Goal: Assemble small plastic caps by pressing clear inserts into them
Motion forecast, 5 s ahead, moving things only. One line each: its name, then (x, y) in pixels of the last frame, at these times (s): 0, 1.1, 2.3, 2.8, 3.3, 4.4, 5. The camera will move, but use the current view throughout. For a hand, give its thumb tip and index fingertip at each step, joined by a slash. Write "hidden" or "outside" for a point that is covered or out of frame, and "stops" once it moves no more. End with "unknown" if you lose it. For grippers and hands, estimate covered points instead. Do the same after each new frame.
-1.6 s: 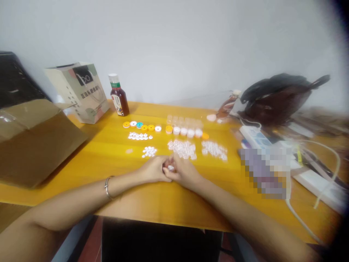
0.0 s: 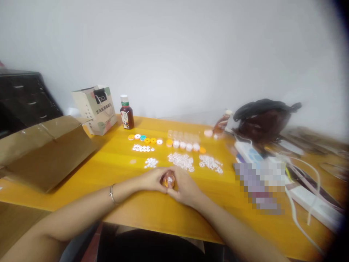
left hand: (167, 190)/(170, 180) (167, 189)/(165, 181) (170, 195)/(176, 176) (168, 186)/(177, 180) (167, 187)/(177, 174) (167, 138)/(167, 134) (166, 137)/(167, 132)
right hand: (169, 184)/(167, 175) (166, 183)/(169, 176) (163, 191)/(168, 181) (163, 191)/(169, 181) (163, 189)/(169, 182) (164, 189)/(166, 181) (165, 187)/(167, 176)

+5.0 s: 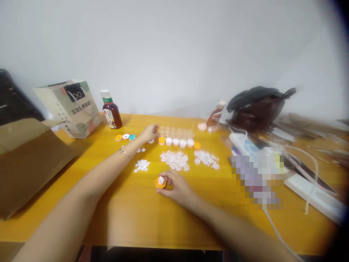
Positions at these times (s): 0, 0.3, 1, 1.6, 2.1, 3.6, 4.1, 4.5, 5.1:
small white plastic insert: (161, 180) (161, 179) (161, 178) (158, 167) (162, 168) (165, 171) (164, 173) (161, 167) (158, 163)
left hand: (157, 134)/(158, 130) (159, 142)/(161, 139) (159, 178)/(164, 177) (162, 172)/(155, 170) (163, 171)/(166, 164) (159, 173)/(167, 168) (161, 176)/(168, 170) (161, 171)/(164, 166) (157, 169)/(160, 160)
right hand: (158, 191)/(159, 179) (159, 189)/(162, 178) (159, 187)/(159, 182) (166, 171)/(161, 168) (165, 170)/(163, 175) (166, 169)/(163, 170) (166, 169)/(166, 171) (165, 168)/(166, 168) (175, 158)/(176, 160)

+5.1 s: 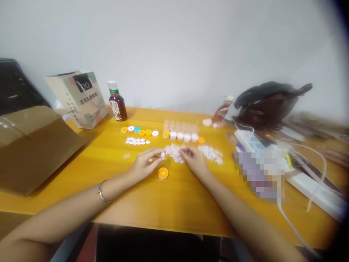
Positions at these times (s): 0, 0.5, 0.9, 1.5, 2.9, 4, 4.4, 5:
small white plastic insert: (163, 154) (162, 152) (166, 157) (169, 160) (169, 161) (166, 160) (166, 159) (166, 164)
left hand: (162, 160)/(165, 151) (162, 156)/(166, 148) (165, 157)/(170, 156) (167, 160)/(167, 162) (168, 168)/(171, 156) (164, 166)/(167, 157) (164, 166)/(167, 157) (165, 168)/(168, 160)
right hand: (180, 151)/(181, 153) (183, 148)/(184, 150) (175, 156)/(172, 154) (171, 164)/(168, 161) (170, 159)/(173, 161) (184, 146)/(183, 148) (180, 149)/(178, 148) (166, 167)/(166, 163)

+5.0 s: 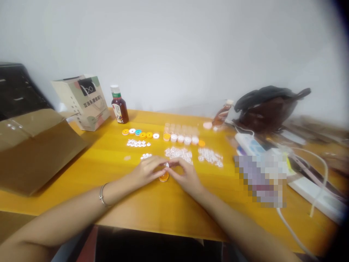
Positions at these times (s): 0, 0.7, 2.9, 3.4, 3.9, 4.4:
left hand: (166, 170)/(168, 163) (164, 191)/(169, 167) (168, 185)/(168, 174) (168, 185)/(168, 174) (168, 183)/(169, 173) (166, 179)/(168, 176)
right hand: (167, 169)/(167, 166) (209, 156)/(210, 155) unknown

